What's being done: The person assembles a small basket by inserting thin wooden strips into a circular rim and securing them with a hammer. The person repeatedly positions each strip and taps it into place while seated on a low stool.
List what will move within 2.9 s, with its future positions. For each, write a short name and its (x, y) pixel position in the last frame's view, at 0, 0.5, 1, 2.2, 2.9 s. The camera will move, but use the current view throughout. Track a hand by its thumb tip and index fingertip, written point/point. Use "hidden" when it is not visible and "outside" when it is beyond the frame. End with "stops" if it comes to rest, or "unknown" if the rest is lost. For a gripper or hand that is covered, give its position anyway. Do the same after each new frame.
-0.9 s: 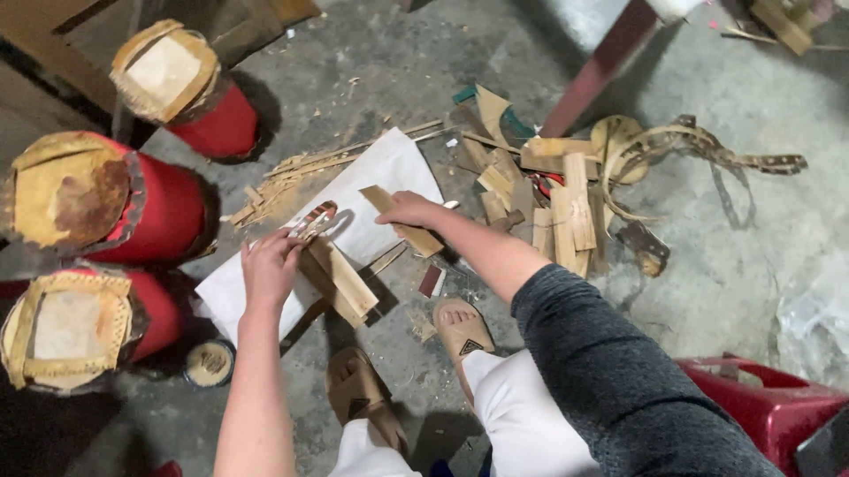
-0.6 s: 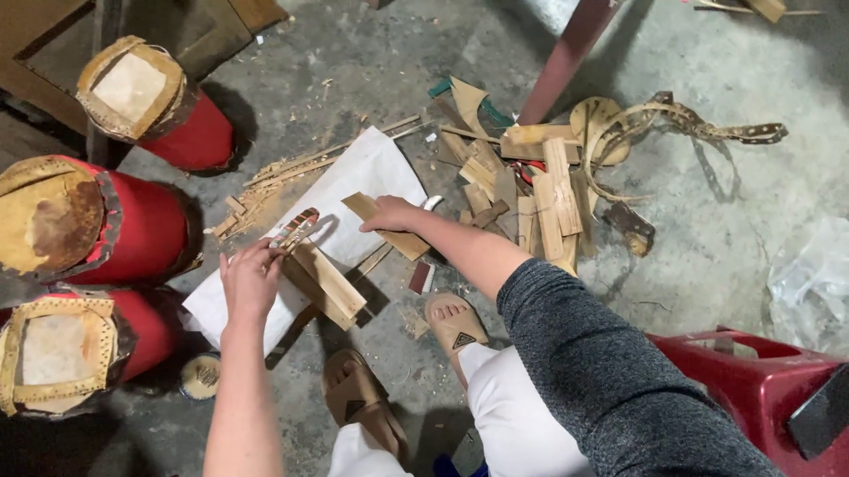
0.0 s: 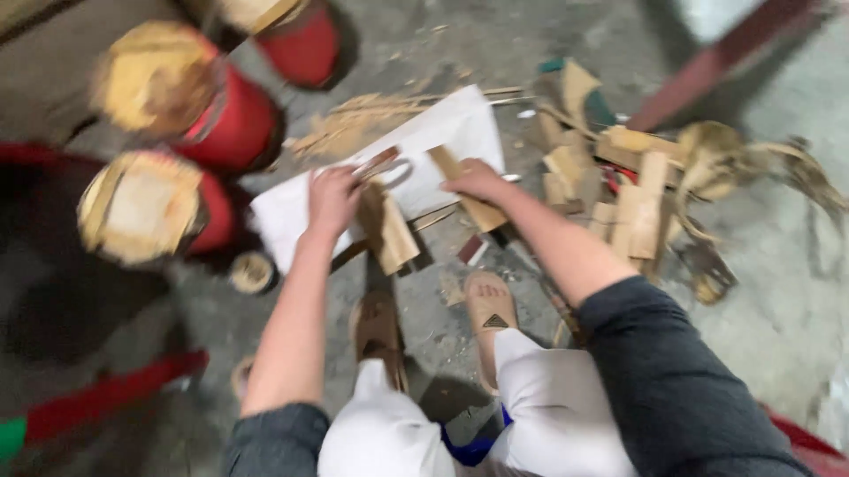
flat wooden strip: (467, 189) (452, 189) (426, 199) (414, 208) (402, 205)
right hand: (439, 186)/(456, 167) (438, 190)/(451, 164) (428, 193)/(430, 173) (413, 204)/(416, 170) (380, 152)/(374, 140)

